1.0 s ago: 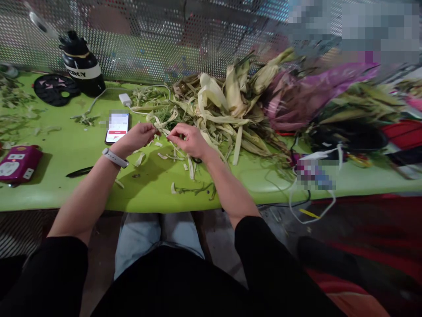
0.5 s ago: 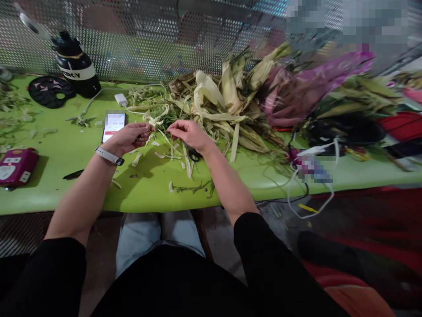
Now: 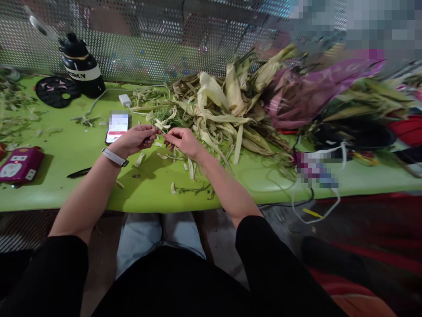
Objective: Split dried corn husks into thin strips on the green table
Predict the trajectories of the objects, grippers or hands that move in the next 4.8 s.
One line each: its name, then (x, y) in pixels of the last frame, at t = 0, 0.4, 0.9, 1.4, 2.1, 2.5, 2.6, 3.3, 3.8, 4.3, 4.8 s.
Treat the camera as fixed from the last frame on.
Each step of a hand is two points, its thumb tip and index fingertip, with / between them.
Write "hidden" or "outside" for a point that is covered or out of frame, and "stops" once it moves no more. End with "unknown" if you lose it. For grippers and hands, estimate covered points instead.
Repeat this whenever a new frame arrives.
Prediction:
pale corn husk strip: (161, 129) (161, 128) (160, 128) (171, 135) (162, 125) (162, 128) (161, 129) (179, 132) (160, 120) (163, 125) (164, 125)
left hand: (160, 132)/(157, 135) (159, 131)/(157, 135) (159, 130)/(156, 135) (162, 144)/(164, 147) (157, 127)/(157, 132) (162, 131)/(160, 137) (161, 130)/(160, 136) (170, 137)/(172, 140) (158, 124)/(160, 125) (160, 129)/(162, 131) (162, 131)/(163, 134)
right hand: (159, 136)/(165, 142) (161, 137)/(168, 143) (164, 137)/(168, 144) (172, 131)/(175, 136) (165, 132)/(169, 140) (166, 132)/(163, 138) (165, 132)/(164, 139) (176, 128)/(178, 134) (165, 132)/(167, 137) (165, 132)/(170, 135) (162, 134)/(165, 140)

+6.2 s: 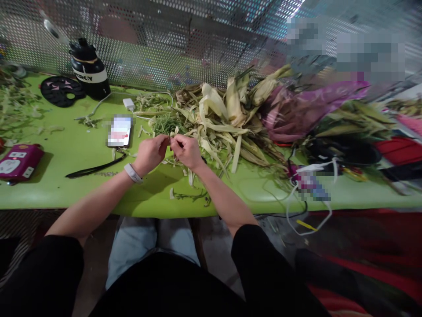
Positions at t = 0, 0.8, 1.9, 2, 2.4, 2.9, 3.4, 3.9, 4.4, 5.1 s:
pale corn husk strip: (172, 136) (165, 135) (171, 139) (170, 139) (167, 137) (168, 138) (170, 140) (169, 139) (171, 142) (171, 144)
left hand: (167, 141)/(168, 143) (163, 136)/(164, 140) (169, 145)/(169, 148) (169, 145)/(169, 148) (168, 143)/(167, 146) (168, 143)/(167, 145) (169, 143)/(168, 145) (169, 146)/(169, 137) (171, 148)/(172, 148) (173, 155)/(172, 155)
right hand: (168, 138)/(175, 150) (167, 141)/(168, 144) (176, 128)/(176, 136) (176, 128)/(176, 136) (168, 136)/(174, 134) (168, 140)/(172, 141) (169, 136)/(174, 141) (169, 136)/(175, 141) (170, 139)/(175, 143) (170, 143)/(170, 143)

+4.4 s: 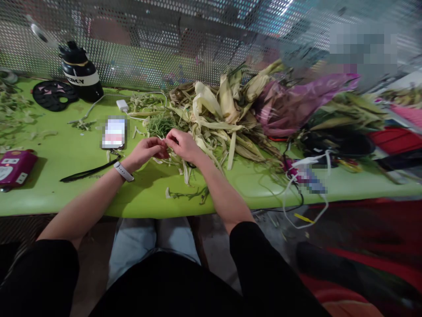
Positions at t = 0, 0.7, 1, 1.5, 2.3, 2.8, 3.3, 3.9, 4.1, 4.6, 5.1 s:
pale corn husk strip: (165, 143) (165, 145) (165, 146) (166, 149) (168, 152) stops
left hand: (165, 148)/(166, 148) (168, 155)/(166, 155) (168, 157)/(168, 156) (171, 162)/(171, 162) (171, 158)/(168, 158) (171, 158)/(169, 159) (171, 158)/(168, 158) (172, 159)/(169, 157) (172, 159)/(168, 157) (172, 157)/(168, 157) (170, 154)/(167, 154)
right hand: (164, 140)/(168, 143) (163, 144)/(165, 143) (164, 142)/(166, 144) (167, 146)/(166, 147) (177, 153)/(169, 152) (175, 157)/(173, 158) (175, 156)/(171, 153) (172, 150)/(174, 154) (169, 152)/(172, 155) (168, 147)/(169, 150) (173, 156)/(169, 155)

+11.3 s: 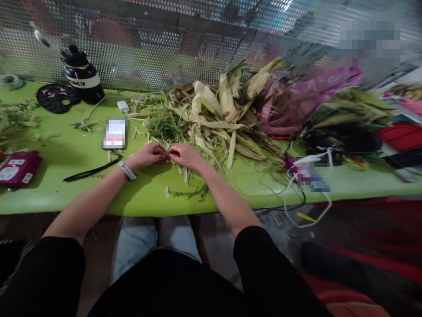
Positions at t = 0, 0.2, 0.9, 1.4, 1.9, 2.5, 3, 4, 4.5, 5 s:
pale corn husk strip: (166, 153) (166, 153) (165, 153) (166, 153) (166, 154) (169, 153) (164, 150) (166, 148) (162, 149) (162, 144)
left hand: (168, 158)/(165, 153) (167, 158)/(164, 152) (167, 157)/(165, 153) (166, 157)/(166, 153) (166, 156)/(167, 154) (167, 158)/(167, 153) (166, 159)/(165, 152) (162, 153)/(165, 150) stops
right hand: (170, 156)/(168, 155) (170, 157)/(167, 153) (169, 156)/(168, 155) (169, 157)/(167, 156) (169, 157)/(168, 159) (172, 159)/(167, 151) (170, 156)/(165, 146) (168, 153)/(163, 149) stops

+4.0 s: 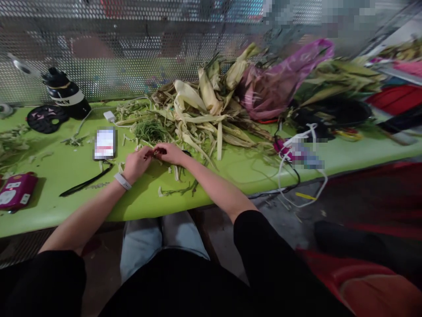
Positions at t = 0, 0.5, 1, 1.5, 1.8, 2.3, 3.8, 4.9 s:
left hand: (151, 157)/(154, 154) (152, 155)/(154, 152) (151, 156)/(152, 152) (151, 154)/(153, 155) (151, 155)/(153, 154) (151, 155)/(153, 154) (146, 156)/(145, 158) (145, 147)/(145, 148)
right hand: (158, 156)/(153, 153) (156, 157)/(151, 154) (155, 157)/(153, 155) (156, 156)/(150, 153) (159, 154)/(151, 153) (157, 153)/(153, 154) (163, 149)/(162, 152) (154, 149)/(157, 151)

